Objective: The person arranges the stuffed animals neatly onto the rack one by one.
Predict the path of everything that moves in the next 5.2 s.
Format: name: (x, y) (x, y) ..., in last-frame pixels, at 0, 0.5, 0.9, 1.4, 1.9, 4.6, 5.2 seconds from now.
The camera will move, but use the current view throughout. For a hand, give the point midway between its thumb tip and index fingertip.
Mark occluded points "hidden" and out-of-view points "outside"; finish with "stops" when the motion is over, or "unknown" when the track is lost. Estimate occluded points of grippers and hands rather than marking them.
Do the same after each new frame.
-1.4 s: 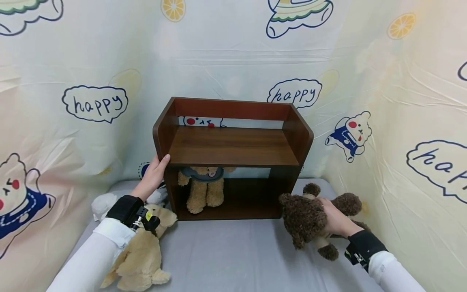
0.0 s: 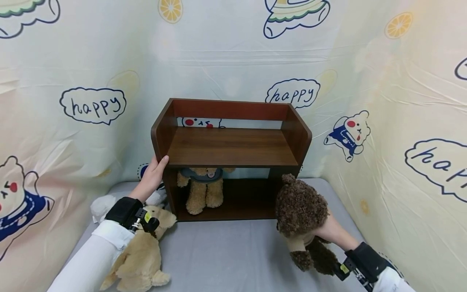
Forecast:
dark brown teddy bear: hidden (298, 223) (293, 220) (282, 212) (272, 204) (255, 189) (252, 187)

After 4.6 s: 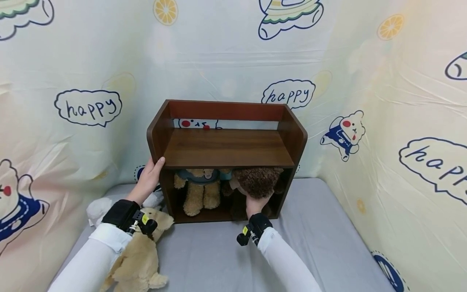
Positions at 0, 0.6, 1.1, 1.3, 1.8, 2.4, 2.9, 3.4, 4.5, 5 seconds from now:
dark brown teddy bear: (252, 190) (249, 188) (245, 186) (244, 186) (245, 187) stops

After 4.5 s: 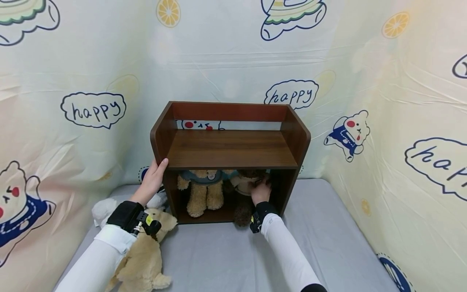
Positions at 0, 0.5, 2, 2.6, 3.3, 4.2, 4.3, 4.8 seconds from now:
right hand: (251, 179) (250, 179) (249, 182) (246, 187) (246, 196) (253, 208) (255, 208) (267, 209)

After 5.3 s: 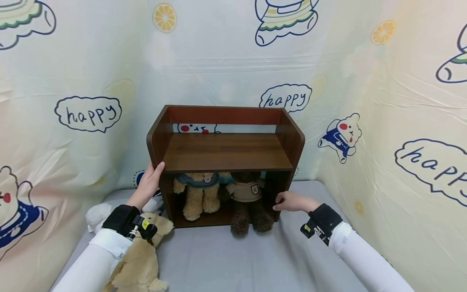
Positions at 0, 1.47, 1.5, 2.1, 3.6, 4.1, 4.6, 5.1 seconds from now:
right hand: (268, 207) (289, 172) (289, 172) (290, 156) stops

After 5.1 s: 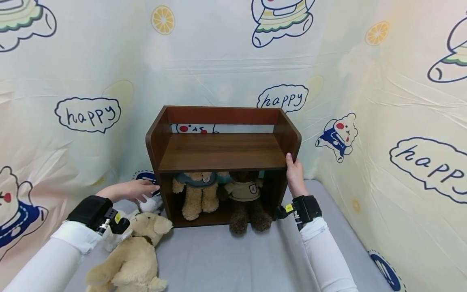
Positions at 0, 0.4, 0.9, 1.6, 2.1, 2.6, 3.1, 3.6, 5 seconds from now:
cream plush dog: (136, 255) (136, 255) (136, 255) (136, 255) (136, 255) (136, 255) (136, 255) (139, 255) (142, 263)
left hand: (148, 189) (143, 198) (140, 208) (134, 220) (131, 226) (130, 234) (135, 236) (136, 242) (139, 260)

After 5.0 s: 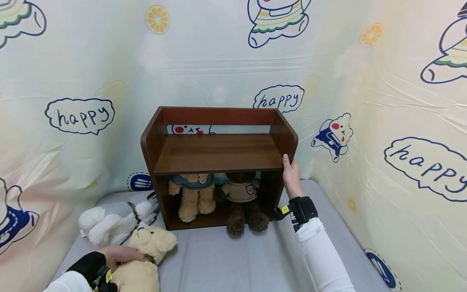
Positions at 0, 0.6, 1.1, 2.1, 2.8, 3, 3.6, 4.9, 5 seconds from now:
cream plush dog: (139, 268) (150, 272) (156, 266) (169, 252) (176, 238) (178, 231) (181, 210) (175, 159) (175, 158)
left hand: (135, 264) (146, 268) unknown

